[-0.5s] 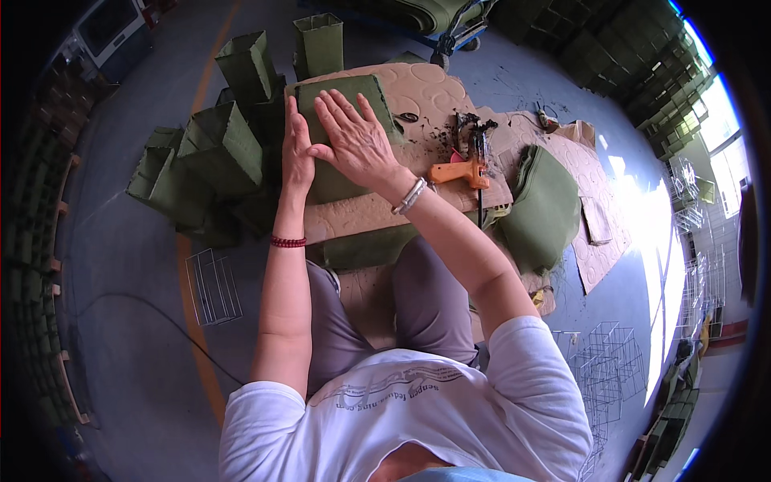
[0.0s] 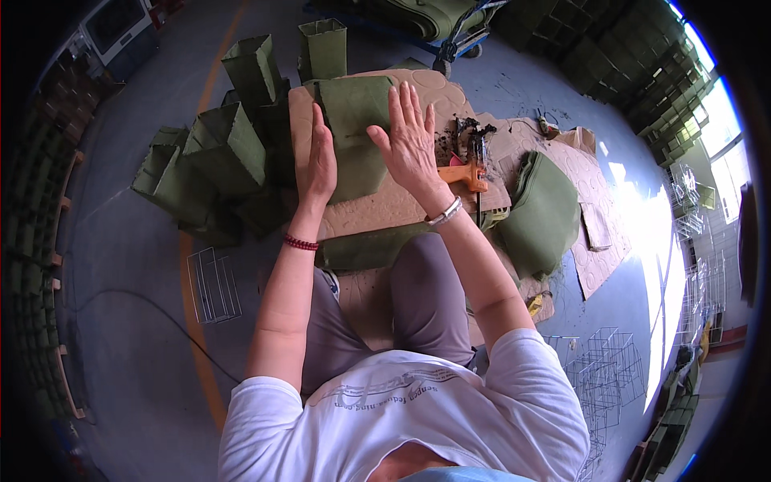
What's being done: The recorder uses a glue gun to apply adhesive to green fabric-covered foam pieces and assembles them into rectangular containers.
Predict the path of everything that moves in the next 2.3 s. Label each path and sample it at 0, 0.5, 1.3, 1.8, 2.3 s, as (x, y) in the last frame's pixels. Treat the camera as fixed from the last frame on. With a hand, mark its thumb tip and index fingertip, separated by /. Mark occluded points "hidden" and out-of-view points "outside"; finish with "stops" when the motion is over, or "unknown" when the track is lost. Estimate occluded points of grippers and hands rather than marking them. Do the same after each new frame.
green fabric-covered box: (357, 133) (356, 140) (376, 161) (394, 161) (402, 175)
left hand: (324, 131)/(327, 113) (287, 123)/(311, 113) (330, 127)/(344, 153) (356, 135)/(332, 120) (365, 165)/(353, 118)
right hand: (366, 131)/(397, 92) (316, 203)/(332, 144) (421, 163)/(415, 137) (428, 118)/(419, 110) (441, 106)/(425, 104)

